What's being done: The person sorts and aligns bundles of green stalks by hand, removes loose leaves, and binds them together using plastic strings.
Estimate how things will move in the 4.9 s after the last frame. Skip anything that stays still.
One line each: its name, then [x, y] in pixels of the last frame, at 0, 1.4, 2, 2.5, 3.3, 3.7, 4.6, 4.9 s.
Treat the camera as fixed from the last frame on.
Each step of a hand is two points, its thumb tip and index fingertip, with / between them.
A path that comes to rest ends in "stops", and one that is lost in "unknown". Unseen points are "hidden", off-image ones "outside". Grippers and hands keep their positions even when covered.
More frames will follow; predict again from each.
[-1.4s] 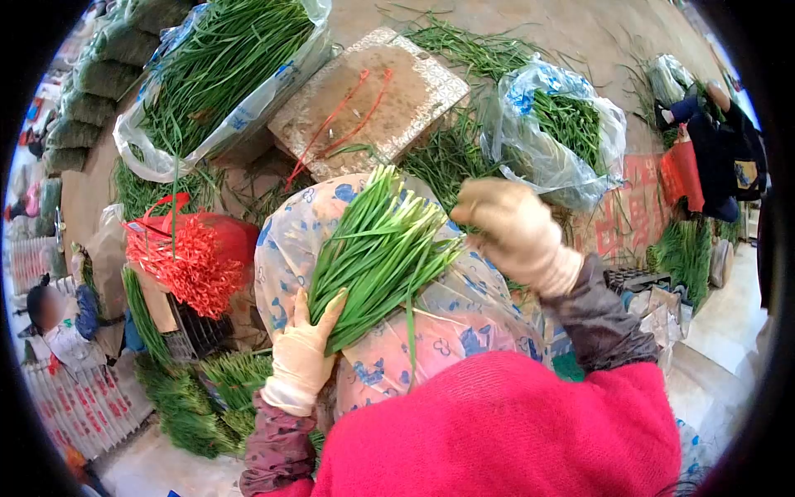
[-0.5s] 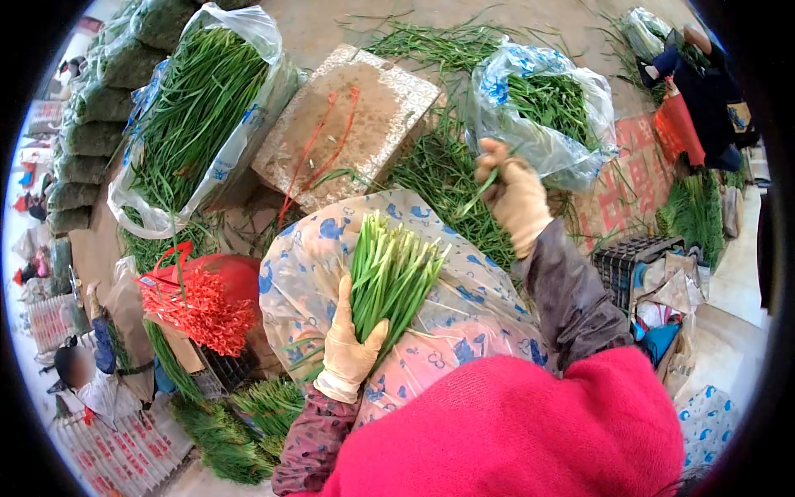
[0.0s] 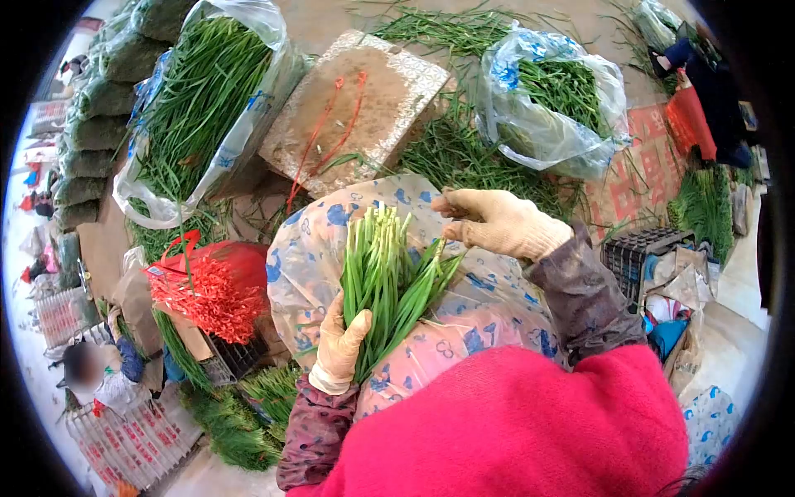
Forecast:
left hand: [368, 315]/[359, 283] [345, 309]/[347, 284] [350, 306]/[359, 280] [402, 344]/[376, 276] [351, 328]/[366, 280] [360, 314]/[381, 290] [345, 300]/[368, 286] [344, 291]/[373, 279]
right hand: [448, 230]/[446, 212] [467, 222]/[453, 202] [463, 198]/[457, 197] [437, 262]/[443, 255] [424, 259]/[393, 181] [425, 241]/[412, 219] [554, 270]/[560, 248] [441, 281]/[416, 197]

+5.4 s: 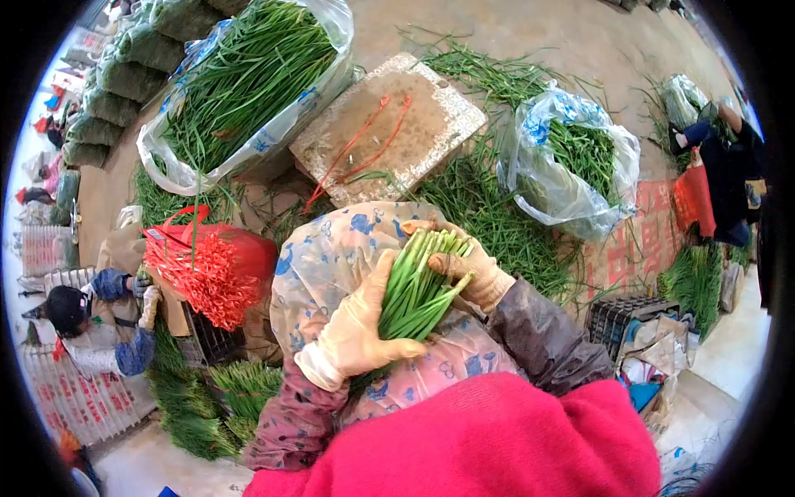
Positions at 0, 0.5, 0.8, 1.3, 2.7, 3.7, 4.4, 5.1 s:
bundle of trimmed green stalks: [416, 288] [427, 284] [458, 233] [576, 112] [488, 165] [429, 119] [380, 111] [391, 99]
left hand: [418, 346]/[387, 254] [417, 324]/[400, 262] [389, 311]/[366, 247] [366, 330]/[323, 172] [378, 183]/[369, 158] [402, 148]/[398, 138] [314, 66]/[299, 36] [335, 67]/[304, 35]
right hand: [435, 260]/[413, 226] [426, 281]/[419, 224] [505, 152]/[508, 120] [526, 12]/outside [485, 193]/[492, 156] [435, 133]/[426, 100] [366, 84]/[348, 74] [355, 42]/[347, 27]

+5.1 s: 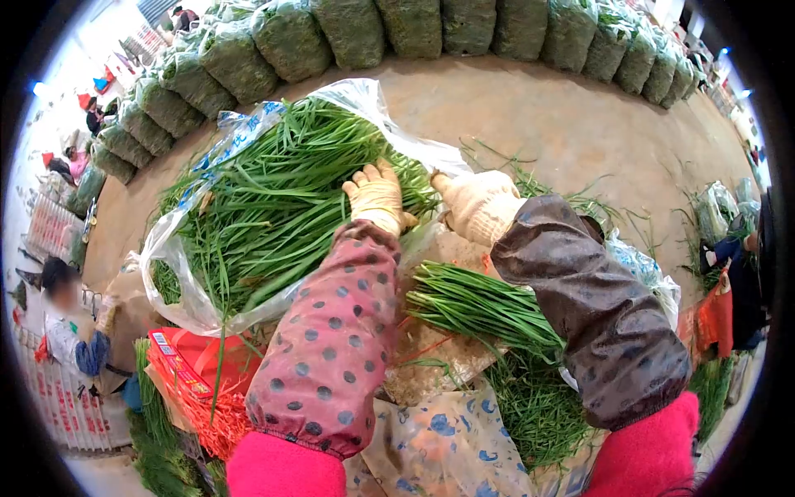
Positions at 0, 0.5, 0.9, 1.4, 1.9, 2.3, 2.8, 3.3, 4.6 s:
bunch of leafy green stalks: [335, 211] [355, 199] [295, 192] [271, 217] [277, 229] [126, 299] outside [492, 484] [572, 413]
left hand: [410, 222]/[376, 162] [399, 215]/[384, 188] [313, 208]/[290, 182] [245, 223]/[275, 197] [322, 365]/[267, 312] [391, 488]/[397, 403] [358, 491]/[370, 455] outside/[514, 465] outside/[516, 453]
right hand: [451, 210]/[441, 178] [453, 212]/[451, 188] [409, 224]/[407, 184] [265, 275]/[270, 151] [235, 200]/[262, 149] unknown

